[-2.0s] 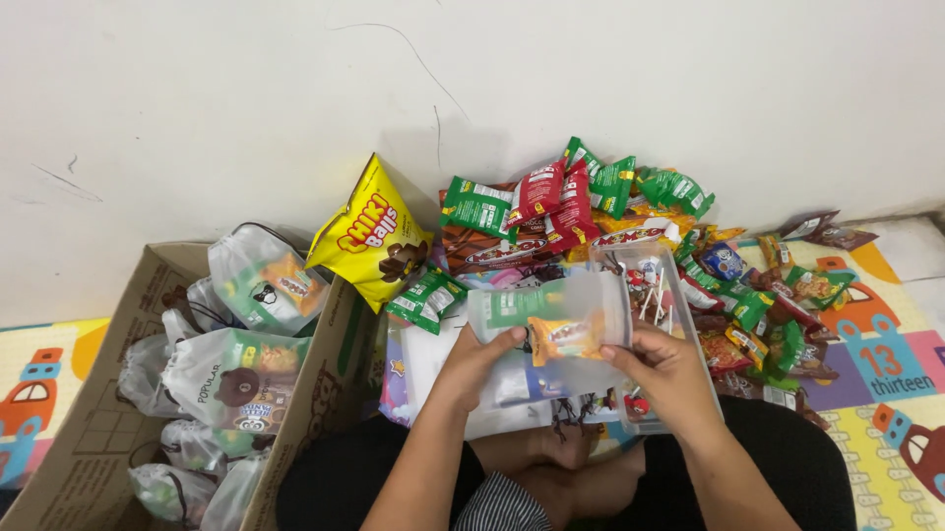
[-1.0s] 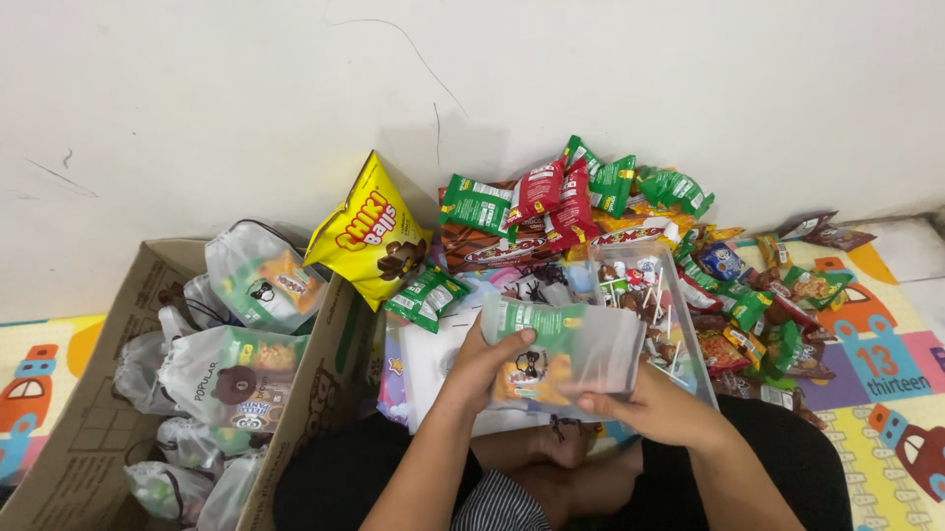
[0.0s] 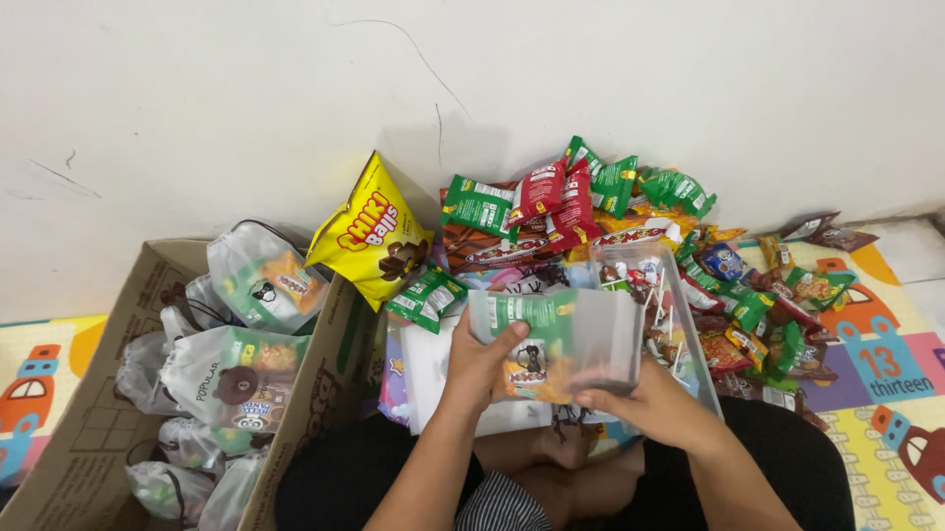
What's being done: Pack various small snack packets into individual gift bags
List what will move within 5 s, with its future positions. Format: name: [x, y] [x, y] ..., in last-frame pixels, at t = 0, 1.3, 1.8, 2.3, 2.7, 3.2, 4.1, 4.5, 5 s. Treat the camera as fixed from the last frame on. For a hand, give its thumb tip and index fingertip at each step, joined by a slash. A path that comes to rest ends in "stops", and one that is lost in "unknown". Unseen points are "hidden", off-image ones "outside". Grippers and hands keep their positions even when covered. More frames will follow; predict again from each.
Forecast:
frosted drawstring gift bag with green and blue snacks: [555, 345] [568, 334] [570, 327] [573, 315] [629, 304] [596, 335] [548, 326] [564, 340] [570, 334]
small orange snack packet: [537, 376] [557, 370] [556, 365] hidden hidden hidden hidden hidden hidden
left hand: [523, 325]/[505, 290] [553, 365]/[542, 318] [556, 369]/[543, 327] [537, 336]/[530, 331] [542, 344]/[545, 311] [568, 379]/[557, 352] [527, 339]/[508, 308] [535, 341]/[522, 316] [538, 348]/[528, 320]
right hand: [580, 400]/[571, 391] [600, 365]/[584, 325] [613, 345]/[621, 355] [666, 326]/[647, 294] [620, 346]/[644, 291] [592, 373]/[594, 351] [626, 366]/[624, 341] [632, 364]/[632, 331] [697, 330]/[708, 305]

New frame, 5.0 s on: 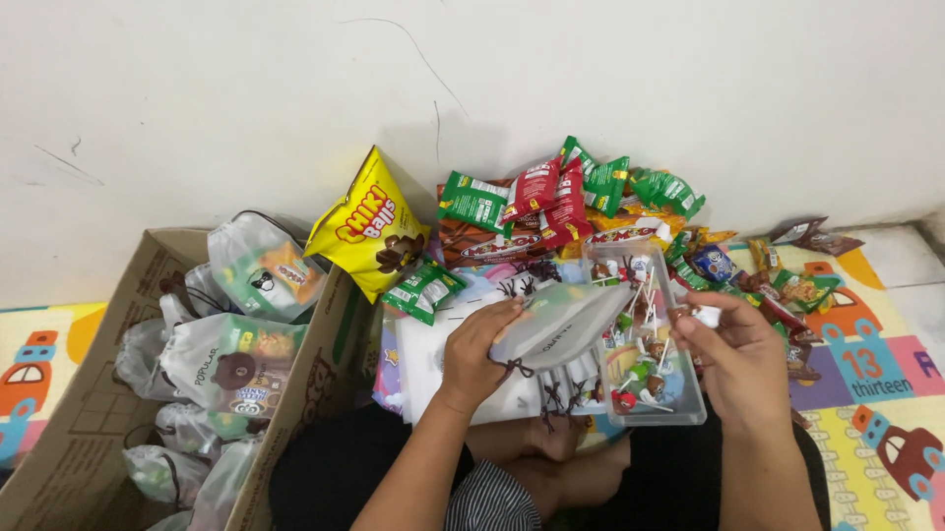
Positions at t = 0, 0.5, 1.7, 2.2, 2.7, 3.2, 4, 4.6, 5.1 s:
frosted drawstring gift bag with green and blue snacks: [561, 324] [564, 335] [520, 291] [524, 294] [525, 295] [542, 307] [536, 321] [537, 331] [535, 330]
lollipops with white sticks: [700, 316] [676, 361] hidden hidden hidden hidden hidden hidden hidden
left hand: [530, 337]/[521, 309] [532, 341]/[522, 314] [534, 339]/[506, 308] [536, 338]/[511, 309] [539, 339]/[514, 310] [541, 366]/[524, 325] [531, 332]/[514, 306] [506, 318]/[503, 309] [442, 297]/[467, 294]
right hand: [682, 323]/[694, 299] [678, 381]/[717, 363] outside/[768, 519] unknown

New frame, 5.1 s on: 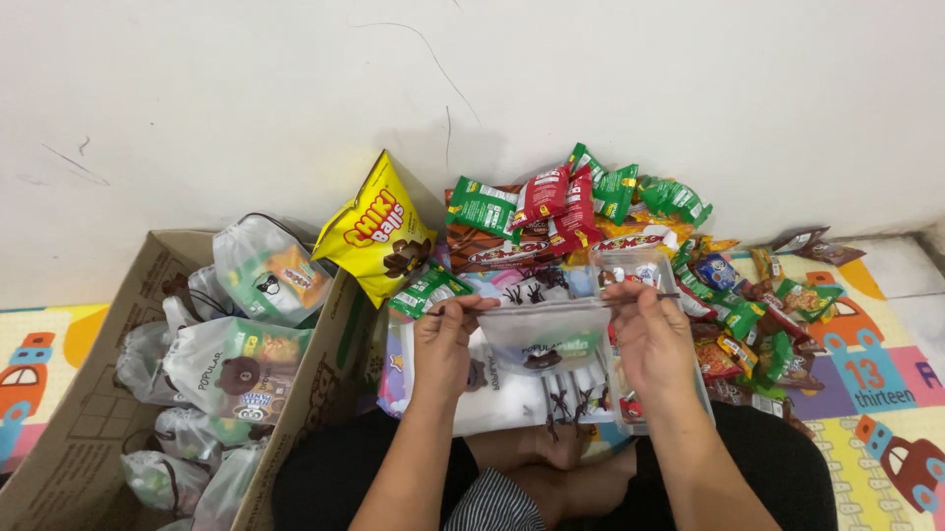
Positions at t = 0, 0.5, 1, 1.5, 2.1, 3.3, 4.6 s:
frosted drawstring gift bag with green and blue snacks: [543, 336] [542, 326] [547, 348] [550, 342] [564, 366] [245, 288] [244, 347]
left hand: [451, 302]/[475, 299] [418, 295]/[442, 295] [445, 292]/[466, 293] [544, 393]/[533, 315] [554, 400]/[542, 363] [302, 314]/[241, 314] [405, 318]/[370, 269]
right hand: [654, 294]/[633, 288] [702, 281]/[677, 278] [572, 354]/[576, 307] [580, 326]/[582, 318] [579, 337]/[583, 339] [702, 302]/[675, 305] [582, 358]/[571, 354]

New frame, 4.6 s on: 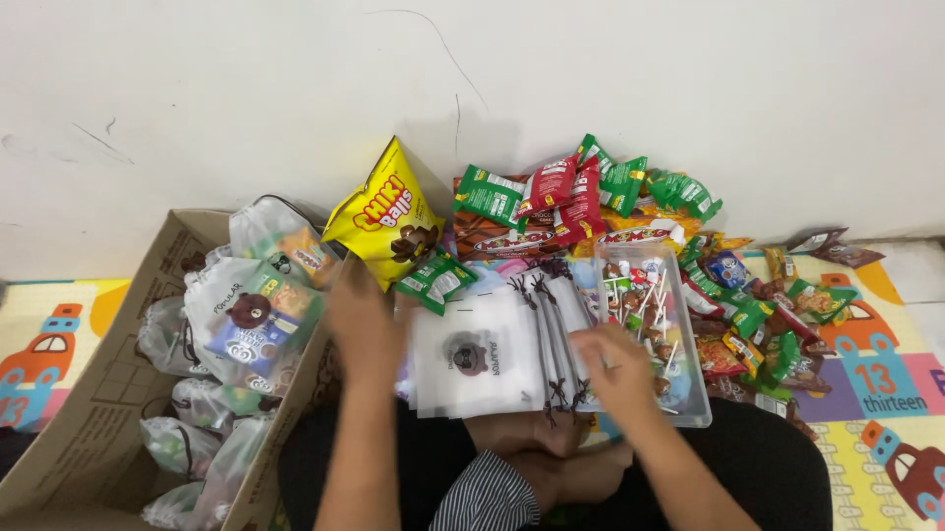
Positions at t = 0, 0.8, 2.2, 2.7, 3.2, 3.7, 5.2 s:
frosted drawstring gift bag with bear print: [478, 354] [478, 354] [495, 353] [503, 345] [522, 340] [514, 344] [545, 336]
green snack packet: [436, 280] [457, 275] [452, 283] stops
brown snack packet with white label: hidden hidden hidden hidden hidden [732, 300] [569, 288]
left hand: [409, 302]/[376, 252] [484, 325]/[454, 276] [536, 348]/[522, 313] [523, 349]/[533, 321] [512, 332]/[517, 304] [485, 322]/[488, 292] [510, 332]/[519, 321]
right hand: [581, 348]/[570, 343] [520, 380]/[528, 358] [535, 367]/[548, 336] [527, 383]/[531, 333] [719, 329]/[712, 313] [728, 302]/[740, 302] [710, 336]/[738, 296]

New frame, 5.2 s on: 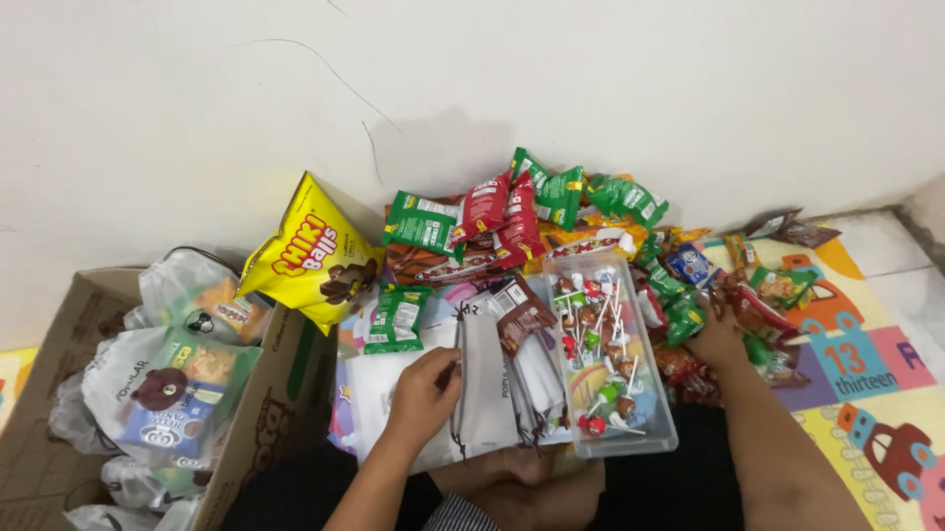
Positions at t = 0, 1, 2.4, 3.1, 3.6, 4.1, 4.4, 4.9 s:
frosted drawstring gift bag with bear print: [475, 386] [462, 379] [462, 422] [432, 405] [431, 404] [424, 414] [410, 412] [418, 406]
shiny brown snack packets: hidden [742, 258] [388, 350] stops
red Rosta snack packet: [481, 208] [481, 208] [481, 208] [481, 208] [570, 313] [541, 359] [527, 383] [535, 380]
left hand: [455, 371]/[463, 357] [440, 360]/[448, 350] [436, 404]/[453, 394] [452, 388]/[468, 376] [448, 387]/[465, 373] [448, 397]/[456, 353] [463, 402]/[473, 356] [463, 394]/[456, 348]
right hand: [674, 337]/[699, 292] [740, 277]/[774, 239] [521, 422]/[518, 413] [527, 299]/[521, 259] [575, 318]/[577, 315] [584, 354]/[597, 351] [525, 392]/[546, 348] [535, 400]/[547, 352]

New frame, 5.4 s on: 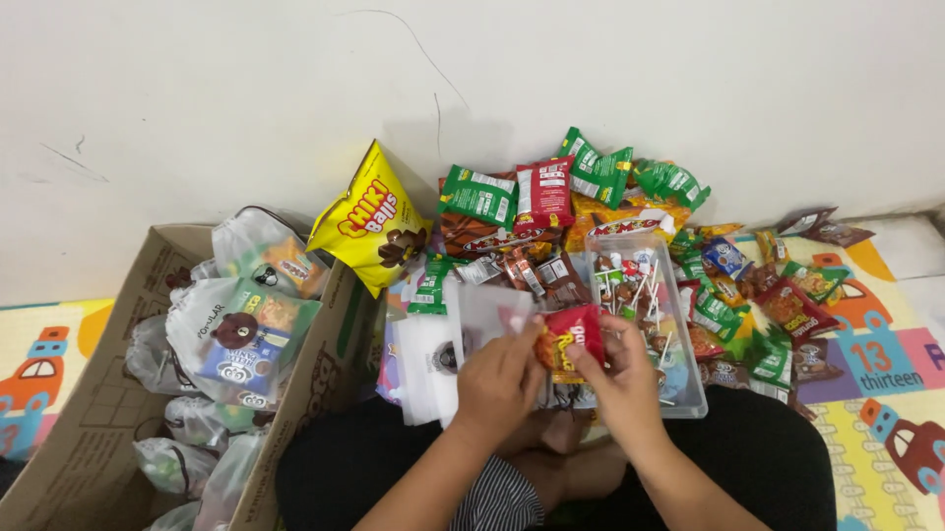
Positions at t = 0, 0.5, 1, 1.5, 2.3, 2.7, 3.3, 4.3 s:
frosted drawstring gift bag with bear print: [490, 332] [469, 328] [520, 327] [525, 339] [534, 336] [542, 331] [551, 337] [556, 330]
red Rosta snack packet: [573, 344] [537, 350] [512, 336] [502, 348] [513, 331] [525, 335] [524, 355] [532, 337]
left hand: [531, 351]/[534, 323] [498, 358]/[499, 309] [567, 377]/[594, 346] [596, 417]/[630, 380] [464, 306]/[463, 305] [471, 302]/[493, 303] [476, 303]/[497, 304] [482, 313]/[503, 314]
right hand: [566, 356]/[588, 324] [544, 361]/[558, 331] [565, 364]/[560, 358] [552, 357]/[545, 351] [596, 344]/[580, 338] [574, 362]/[575, 345] [576, 377]/[570, 349] [591, 355]/[580, 337]

